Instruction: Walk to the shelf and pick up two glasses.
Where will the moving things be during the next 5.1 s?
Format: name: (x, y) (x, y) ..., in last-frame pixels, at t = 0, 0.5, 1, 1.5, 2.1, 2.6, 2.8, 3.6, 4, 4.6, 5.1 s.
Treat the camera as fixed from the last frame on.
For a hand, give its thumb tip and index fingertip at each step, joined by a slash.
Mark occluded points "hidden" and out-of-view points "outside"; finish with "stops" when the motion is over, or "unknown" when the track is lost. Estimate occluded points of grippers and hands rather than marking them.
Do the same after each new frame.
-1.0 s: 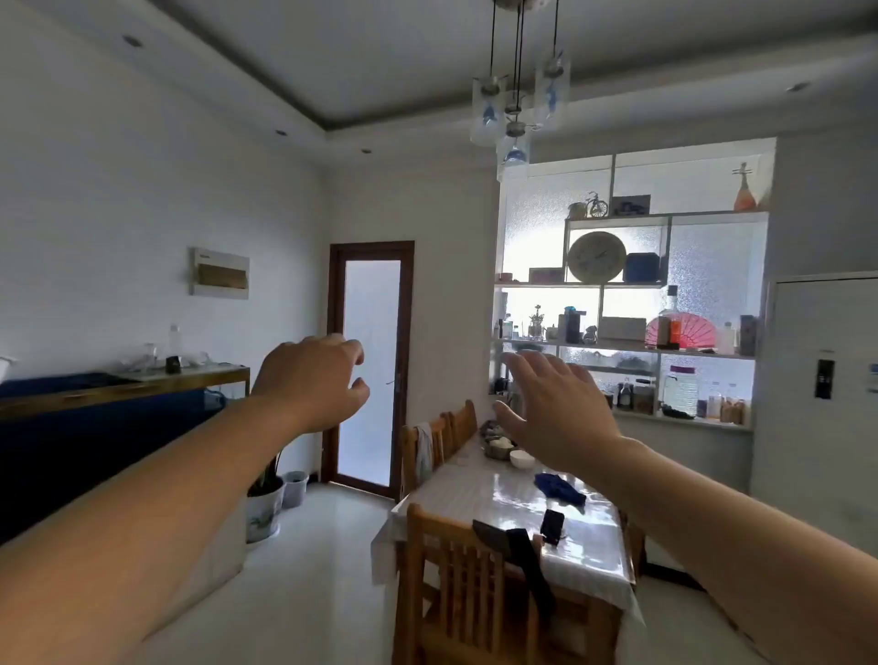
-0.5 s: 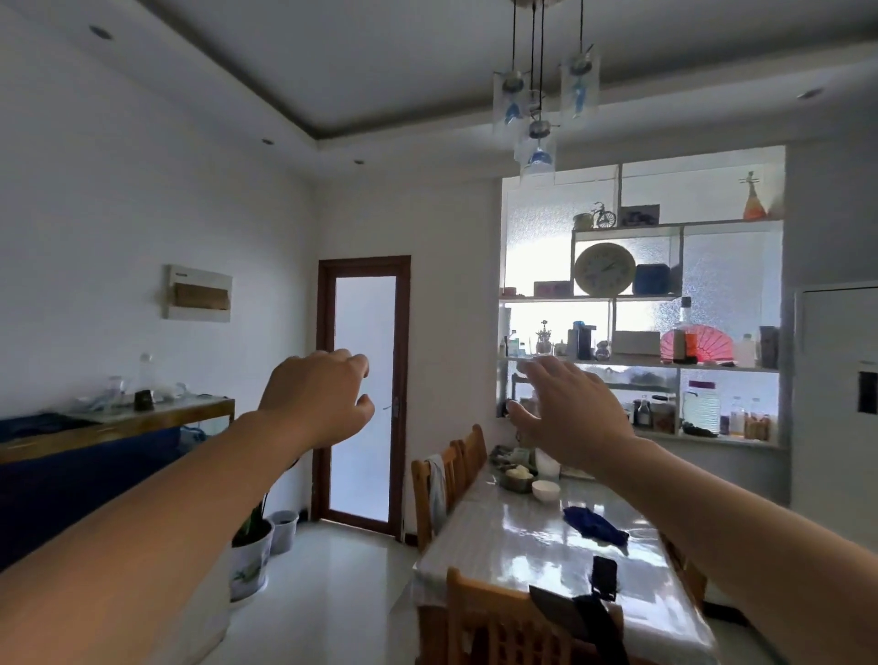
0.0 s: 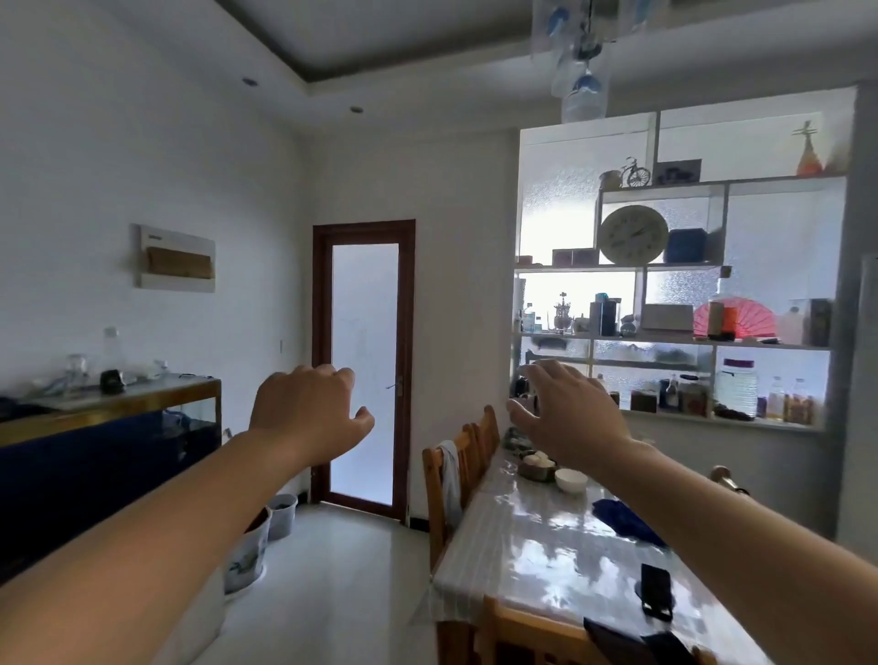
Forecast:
left hand: (370, 401)/(349, 385) (378, 349)/(367, 337) (357, 343)/(348, 334) (347, 338)/(342, 332) (389, 326)/(385, 321) (422, 330)/(420, 326) (435, 329)/(433, 324) (467, 329)/(467, 326) (490, 328)/(490, 326) (530, 318)/(531, 313) (550, 319)/(545, 310)
right hand: (505, 400)/(518, 362) (454, 353)/(465, 329) (409, 350)/(417, 334) (397, 342)/(406, 330) (431, 335)/(439, 326) (449, 336)/(456, 328) (457, 334)/(465, 326) (488, 331)/(496, 324) (511, 327)/(519, 321) (541, 325)/(549, 320) (559, 322)/(570, 317)

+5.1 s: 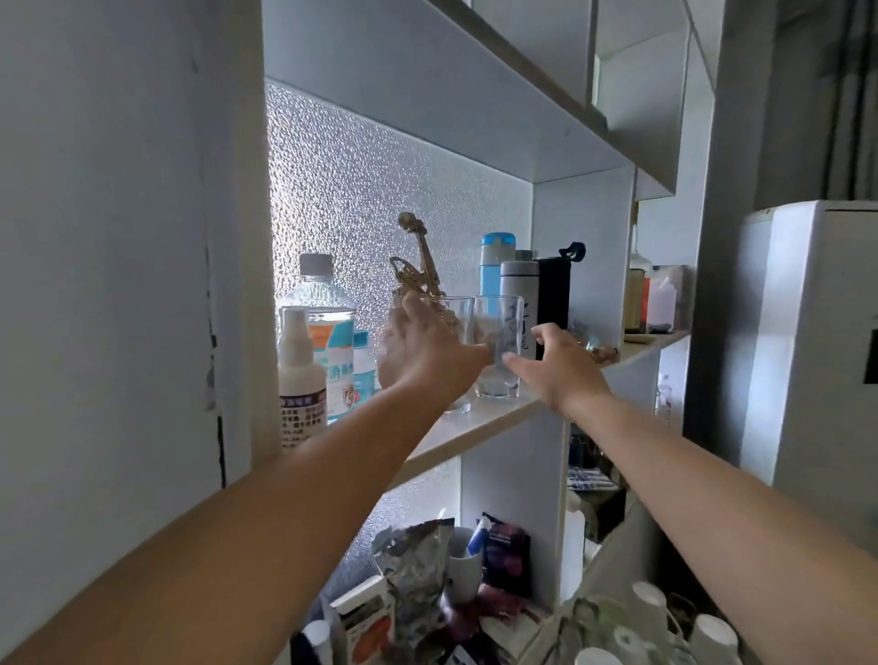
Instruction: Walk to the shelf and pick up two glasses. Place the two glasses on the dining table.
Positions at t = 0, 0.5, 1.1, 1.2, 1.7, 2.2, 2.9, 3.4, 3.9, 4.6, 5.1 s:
tall clear drinking glass: (451, 351) (444, 354) (472, 337) (481, 336) (673, 413) outside hidden hidden hidden hidden hidden
tall clear drinking glass: (498, 347) (498, 347) (585, 324) (613, 328) outside hidden hidden hidden hidden hidden hidden
left hand: (491, 345)/(415, 295) (484, 359)/(419, 323) (517, 347)/(462, 310) (532, 348)/(470, 306) (828, 481)/(689, 364) unknown
right hand: (504, 352)/(532, 324) (473, 349)/(510, 325) (560, 328)/(609, 306) (589, 334)/(642, 309) outside unknown

